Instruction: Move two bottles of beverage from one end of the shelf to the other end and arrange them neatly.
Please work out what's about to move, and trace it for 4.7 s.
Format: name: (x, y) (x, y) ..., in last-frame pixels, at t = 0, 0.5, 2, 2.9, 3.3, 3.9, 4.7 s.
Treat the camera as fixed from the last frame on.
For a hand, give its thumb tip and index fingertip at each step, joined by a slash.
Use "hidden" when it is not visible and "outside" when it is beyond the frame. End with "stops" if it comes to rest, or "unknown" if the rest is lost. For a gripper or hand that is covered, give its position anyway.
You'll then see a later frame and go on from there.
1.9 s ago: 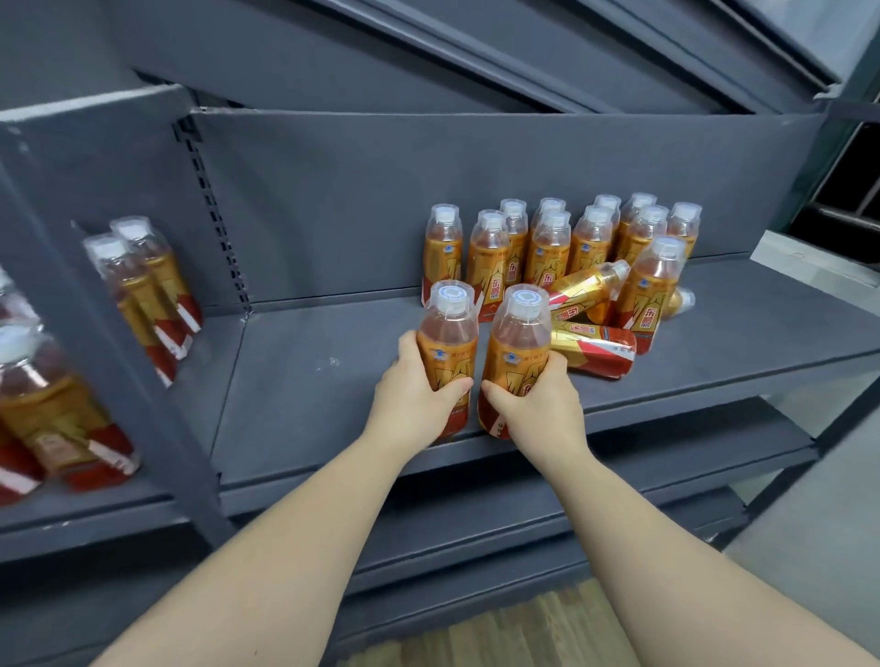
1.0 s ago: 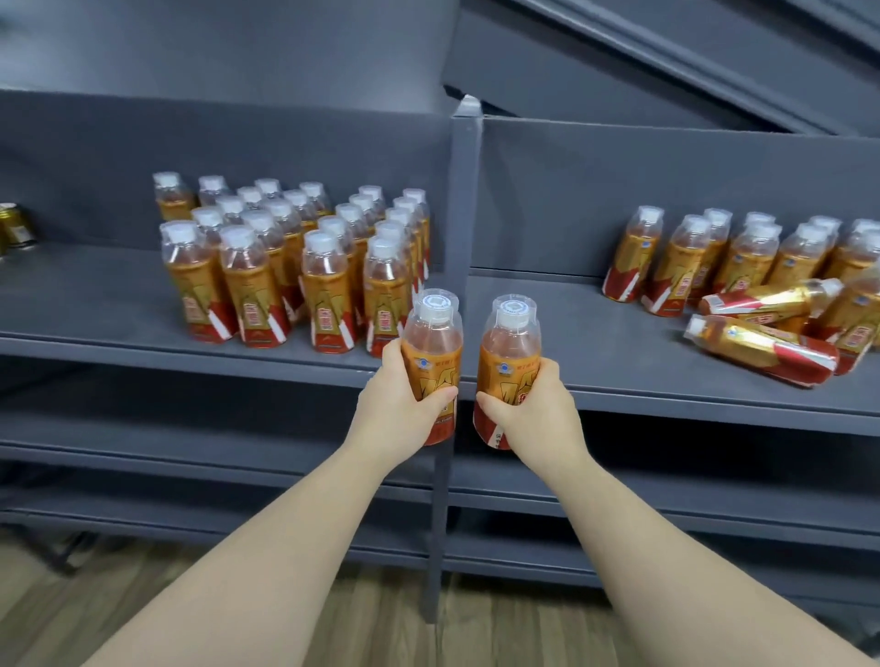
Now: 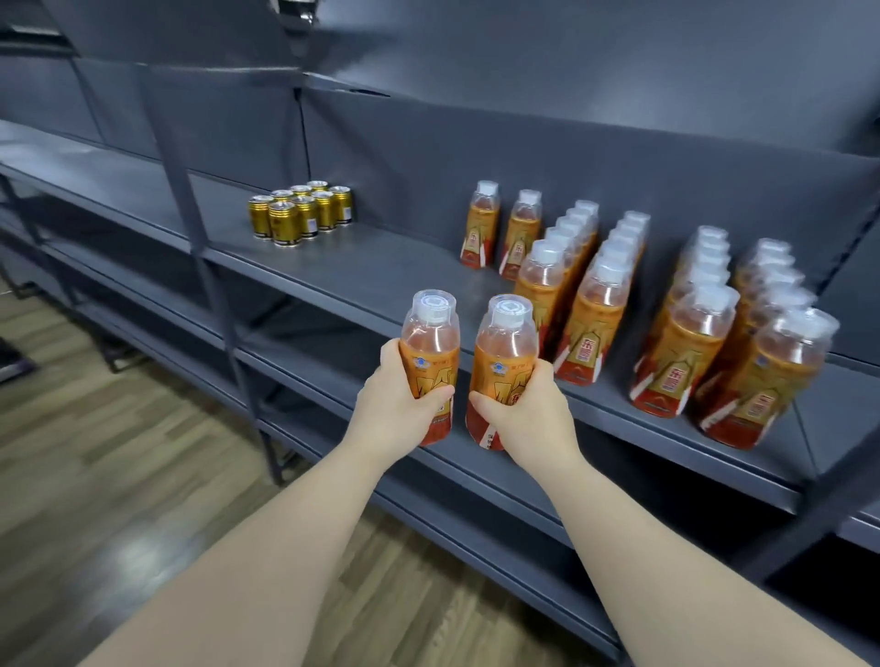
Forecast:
orange drink bottle with clear cap: (430, 364) (409, 286) (454, 242) (473, 240) stops
orange drink bottle with clear cap: (502, 369) (463, 287) (497, 245) (510, 241) stops
left hand: (451, 385)/(414, 343) (431, 297)/(396, 268) (456, 249)/(447, 228) (468, 252)/(461, 234) stops
right hand: (471, 388)/(512, 363) (440, 305)/(474, 288) (480, 250)/(514, 251) (489, 256)/(528, 248) stops

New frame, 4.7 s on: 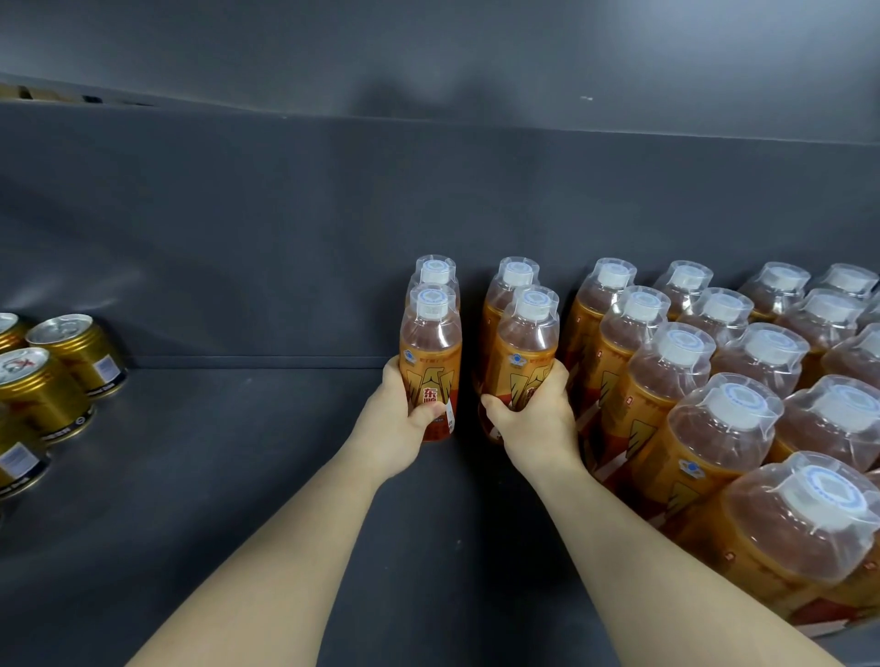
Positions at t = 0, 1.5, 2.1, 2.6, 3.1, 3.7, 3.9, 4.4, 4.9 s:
left hand: (437, 400)/(412, 357) (458, 524)/(414, 439) outside outside outside outside outside outside outside
right hand: (484, 394)/(537, 359) (499, 538)/(538, 461) outside outside outside outside outside outside outside

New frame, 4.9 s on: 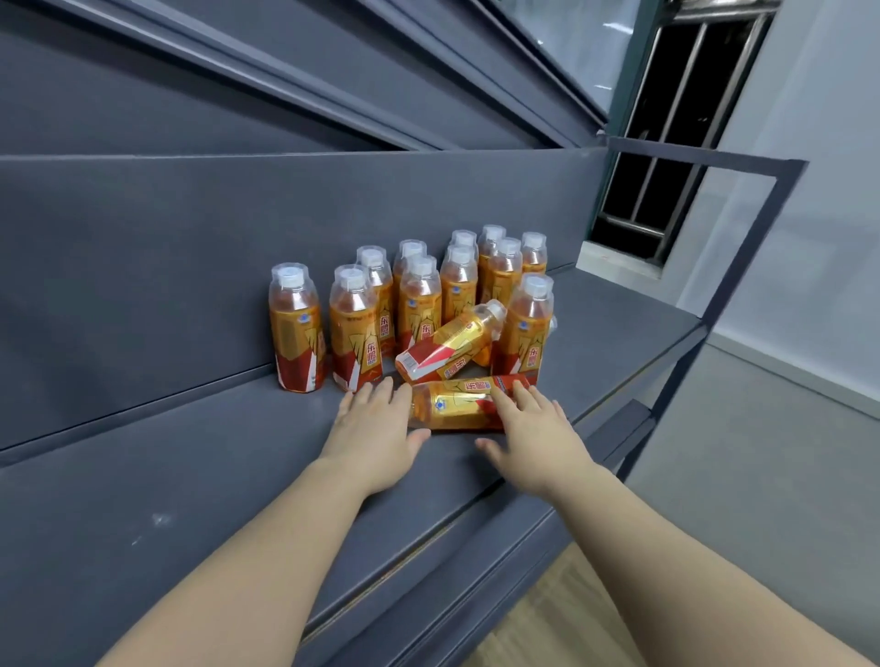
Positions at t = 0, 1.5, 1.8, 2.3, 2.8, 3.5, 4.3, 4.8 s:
orange drink bottle with clear cap: (450, 344) (457, 339) (461, 338) (447, 336) (375, 362) stops
orange drink bottle with clear cap: (465, 404) (510, 363) (510, 363) (512, 364) (474, 356) (460, 355) stops
left hand: (427, 424)/(407, 378) (462, 362)/(440, 315) (463, 367)/(449, 312) (451, 360)/(426, 324) (394, 380)/(346, 337) (409, 367)/(350, 347) (407, 371)/(346, 355) (406, 368)/(344, 348)
right hand: (475, 433)/(493, 379) (479, 369)/(512, 334) (479, 373)/(513, 333) (480, 369)/(517, 337) (437, 360)/(483, 324) (435, 379)/(471, 350) (425, 378)/(458, 352) (427, 381)/(464, 353)

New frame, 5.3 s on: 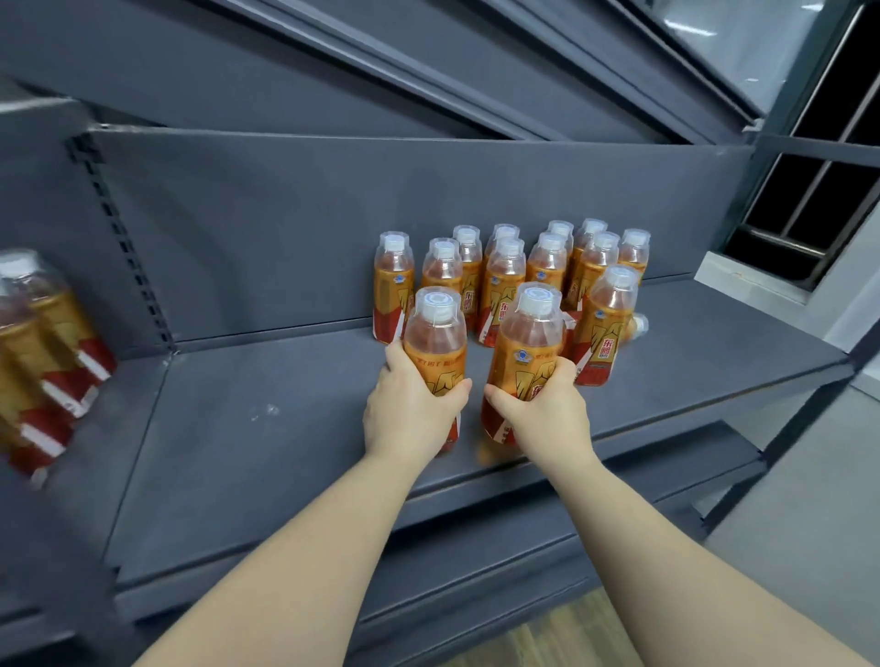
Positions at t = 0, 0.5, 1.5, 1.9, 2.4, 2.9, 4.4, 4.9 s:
orange drink bottle with clear cap: (435, 364) (373, 497) hidden hidden hidden hidden outside outside
orange drink bottle with clear cap: (524, 363) (491, 475) outside hidden hidden outside outside outside
left hand: (470, 373)/(408, 346) (423, 503)/(343, 472) unknown
right hand: (486, 383)/(538, 363) (445, 504)/(506, 466) outside unknown

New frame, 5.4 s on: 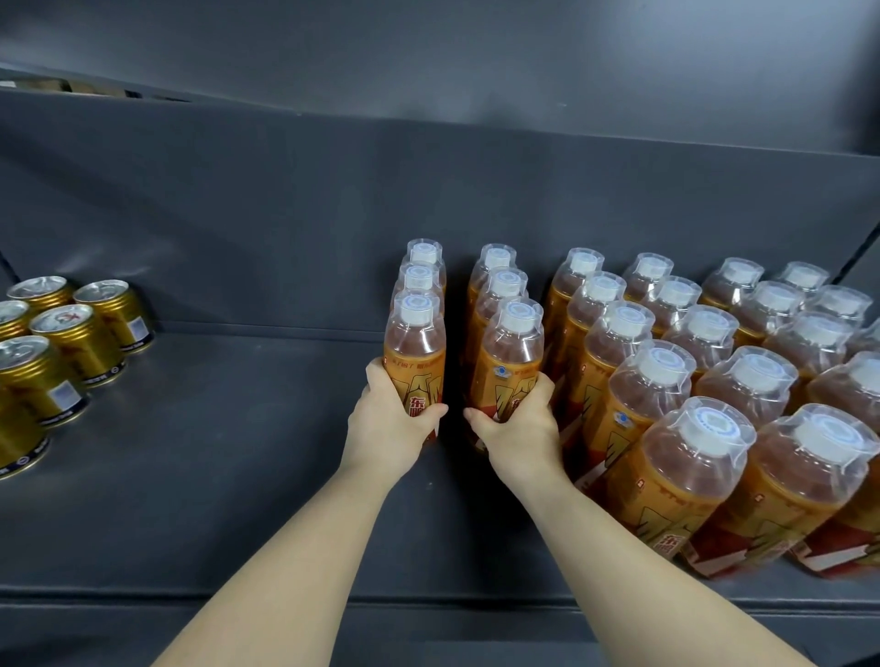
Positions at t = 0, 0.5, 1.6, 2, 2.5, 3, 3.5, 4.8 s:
left hand: (445, 404)/(391, 363) (443, 405)/(391, 363) (448, 410)/(388, 364) (416, 432)/(357, 381) (433, 511)/(394, 439) outside/(499, 651) outside outside
right hand: (468, 405)/(521, 371) (467, 403)/(523, 373) (462, 409)/(528, 375) (469, 439)/(512, 410) (460, 537)/(486, 464) outside outside outside

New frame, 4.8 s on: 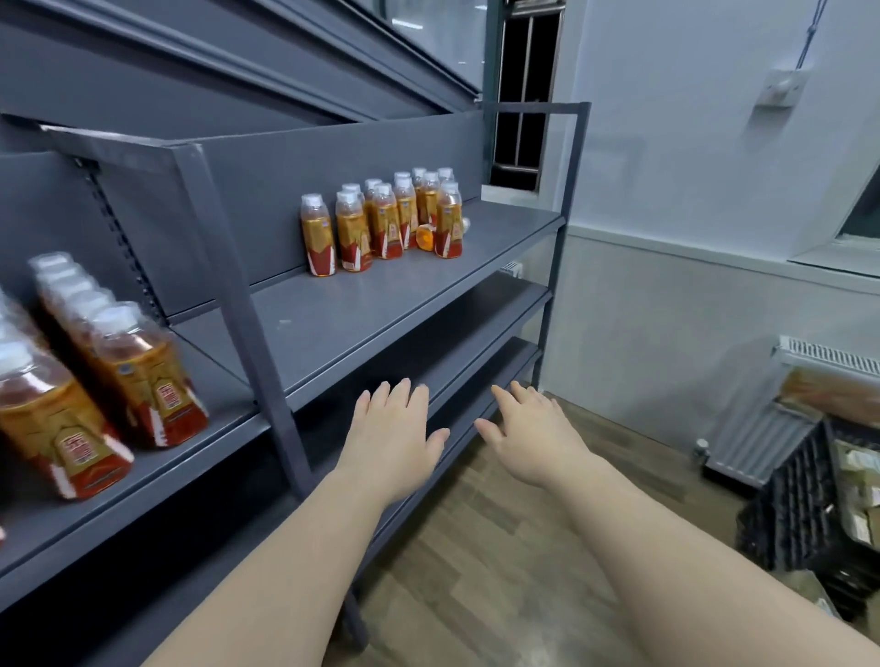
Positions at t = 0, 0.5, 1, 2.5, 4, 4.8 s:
orange drink bottle with clear cap: (318, 235) (318, 235) (318, 235) (320, 227) (320, 233) (347, 250)
orange drink bottle with clear cap: (352, 232) (352, 232) (352, 232) (354, 225) (354, 221) (385, 232)
left hand: (443, 423)/(420, 395) (450, 336)/(432, 321) (390, 289)/(370, 272) (335, 246)/(298, 236) (337, 245)/(308, 238) (365, 257)/(332, 251)
right hand: (479, 414)/(495, 381) (475, 335)/(486, 313) (414, 289)/(423, 271) (347, 249)/(362, 229) (344, 244)/(357, 230) (374, 252)/(386, 238)

